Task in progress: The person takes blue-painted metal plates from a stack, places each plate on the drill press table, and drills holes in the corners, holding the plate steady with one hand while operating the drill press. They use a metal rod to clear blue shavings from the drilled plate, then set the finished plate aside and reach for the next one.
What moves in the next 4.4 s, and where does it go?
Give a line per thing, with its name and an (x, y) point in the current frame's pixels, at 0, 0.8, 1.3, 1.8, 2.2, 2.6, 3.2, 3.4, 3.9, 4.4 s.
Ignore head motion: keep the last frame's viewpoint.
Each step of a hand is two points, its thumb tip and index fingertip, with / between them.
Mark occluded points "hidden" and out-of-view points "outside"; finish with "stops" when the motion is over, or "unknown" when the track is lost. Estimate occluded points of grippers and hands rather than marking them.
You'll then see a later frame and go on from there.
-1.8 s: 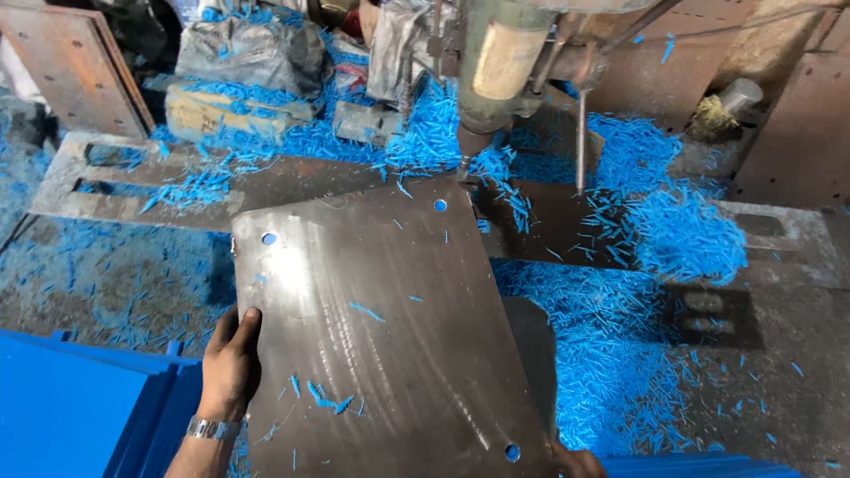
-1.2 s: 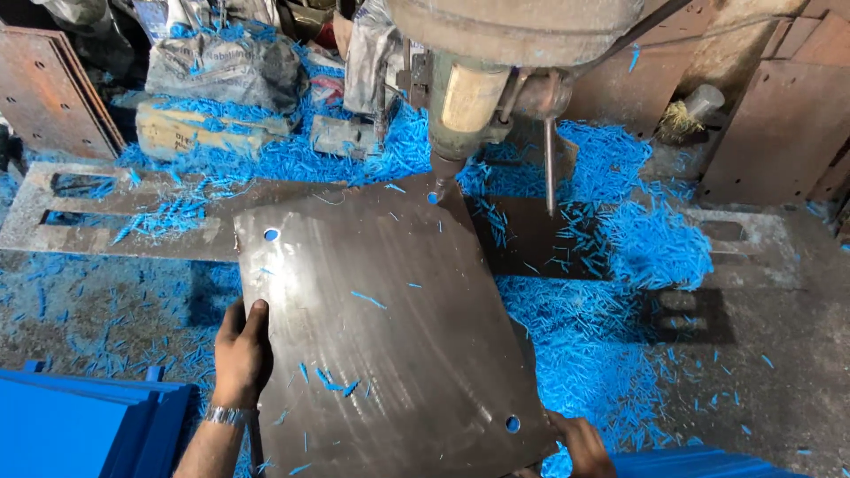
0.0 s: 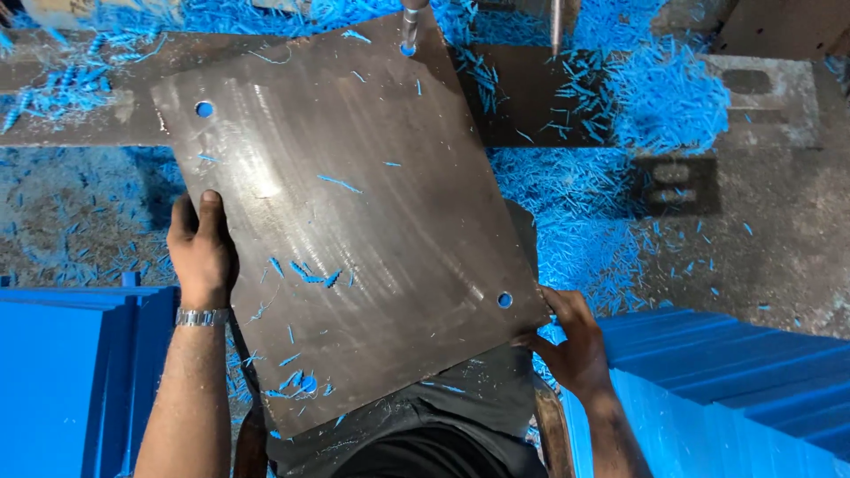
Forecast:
dark metal plate with corner holes: (348, 223) (370, 232) stops
drill press feed handle: (556, 20) (556, 20) (556, 20) outside outside outside outside outside outside outside
left hand: (207, 198)/(211, 189) (217, 202)/(205, 194) (219, 187)/(159, 164) (386, 88)/(332, 43) (387, 89)/(330, 44) (388, 89)/(330, 46) (386, 90)/(329, 43) (385, 90)/(327, 40) (386, 92)/(329, 44) (387, 93)/(332, 47)
right hand: (515, 342)/(535, 289) (521, 345)/(539, 292) (560, 323)/(570, 273) outside outside (655, 57)/(683, 43) (616, 83)/(635, 60) (614, 91)/(633, 68) (603, 100)/(624, 76) (592, 57)/(617, 85)

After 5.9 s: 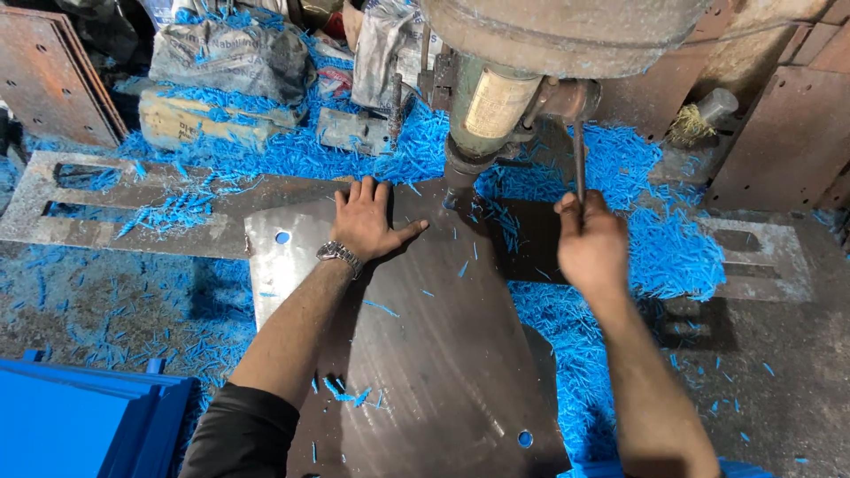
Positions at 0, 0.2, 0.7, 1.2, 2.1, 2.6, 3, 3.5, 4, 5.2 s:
drill press feed handle: (579, 159) (579, 162) (574, 157) (571, 159) (562, 161) (561, 156) (560, 152) (555, 151) (548, 148) (543, 146)
right hand: (568, 202)/(558, 215) (566, 198)/(556, 212) (560, 195)/(551, 204) (553, 197)/(545, 210) (538, 203)/(529, 224) (539, 189)/(526, 214) (537, 181)/(524, 209) (537, 167)/(524, 198) (536, 160)/(520, 190) (530, 159)/(537, 159)

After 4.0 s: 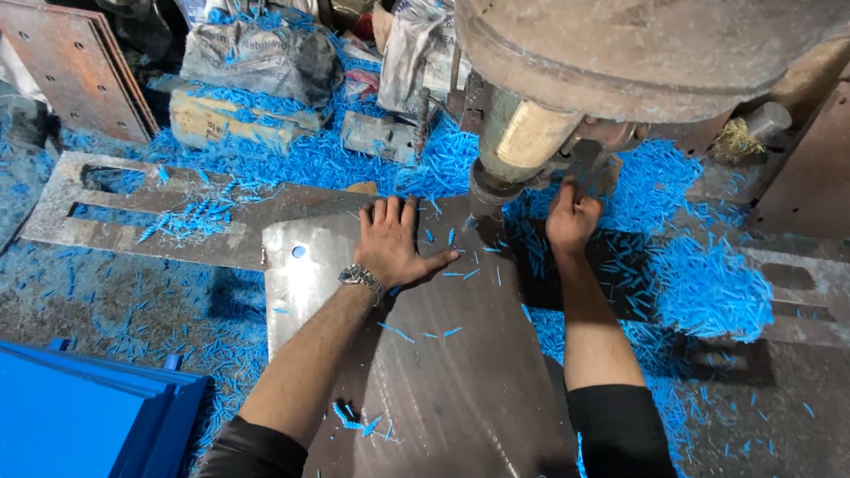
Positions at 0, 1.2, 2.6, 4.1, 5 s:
drill press feed handle: (584, 162) (576, 156) (575, 155) (622, 129) (622, 129)
left hand: (454, 258)/(412, 198) (457, 257)/(414, 198) (457, 260)/(414, 202) (461, 269)/(417, 210) outside
right hand: (573, 176)/(554, 208) (562, 171)/(569, 171) (607, 135)/(580, 127) (778, 186)/(693, 163) (516, 274)/(527, 244)

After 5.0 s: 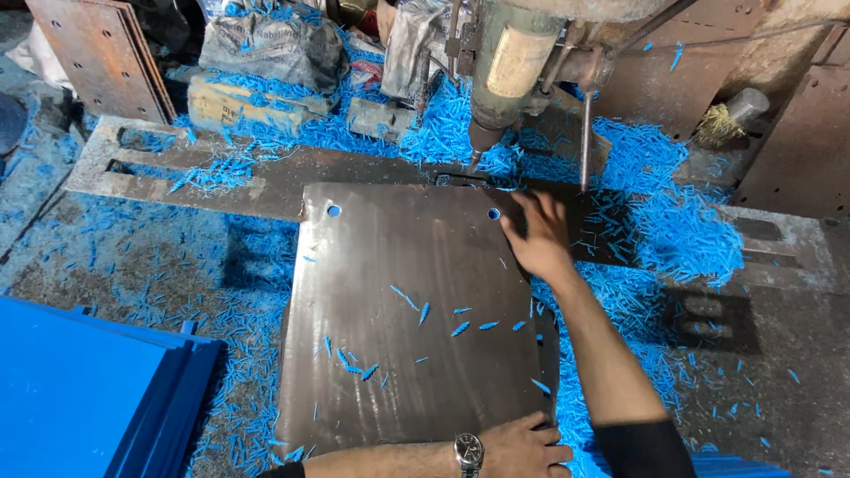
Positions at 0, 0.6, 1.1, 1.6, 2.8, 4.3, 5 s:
dark metal plate with corner holes: (412, 319) (350, 316) (342, 346) (348, 344) (385, 307) stops
left hand: (548, 474)/(556, 470) outside (267, 434)/(261, 406) (180, 359)/(183, 357) (241, 291)/(245, 291) (247, 280)/(251, 279) (456, 215)/(418, 167)
right hand: (506, 223)/(517, 196) (492, 229)/(507, 221) (516, 331)/(534, 323) (513, 426)/(538, 389) (540, 375)/(564, 336) stops

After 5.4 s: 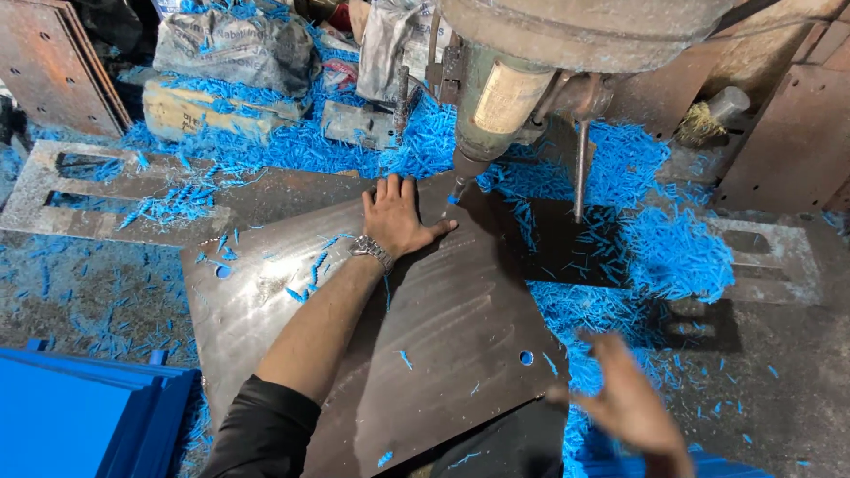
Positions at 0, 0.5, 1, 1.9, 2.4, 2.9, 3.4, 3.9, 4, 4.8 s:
drill press feed handle: (588, 98) (595, 96) (629, 162) (608, 170) (605, 173) (600, 170) (599, 151) (594, 151) stops
right hand: (555, 388)/(580, 333) (798, 55)/(791, 8) (658, 223)/(661, 197) (615, 248)/(614, 229) (611, 248)/(605, 237) (604, 249)/(596, 235) (588, 191)/(595, 215) (587, 188)/(572, 205) (583, 189)/(568, 205) (577, 187)/(563, 202)

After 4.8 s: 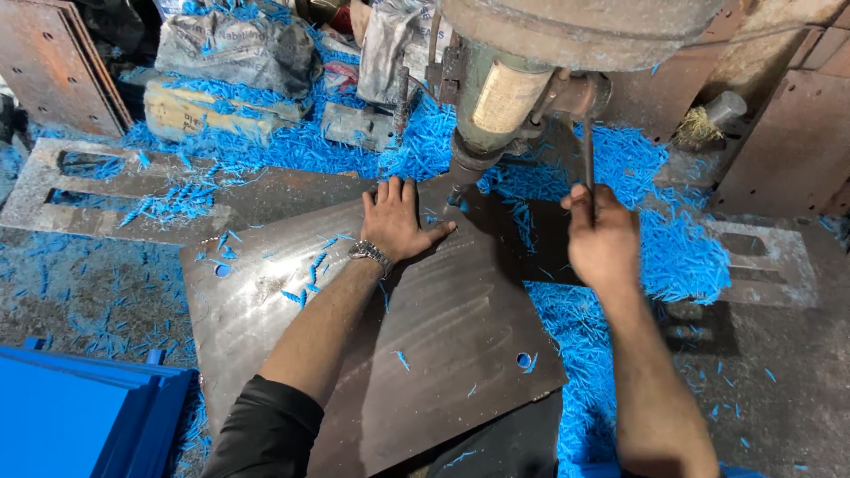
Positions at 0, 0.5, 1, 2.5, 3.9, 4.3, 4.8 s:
drill press feed handle: (588, 154) (581, 154) (575, 152) (566, 151) (551, 137) (550, 136) (545, 144)
right hand: (574, 188)/(561, 203) (568, 186)/(555, 200) (561, 180)/(548, 195) (540, 180)/(532, 201) (538, 157)/(535, 179) (539, 153)/(537, 173) (535, 155)/(537, 157)

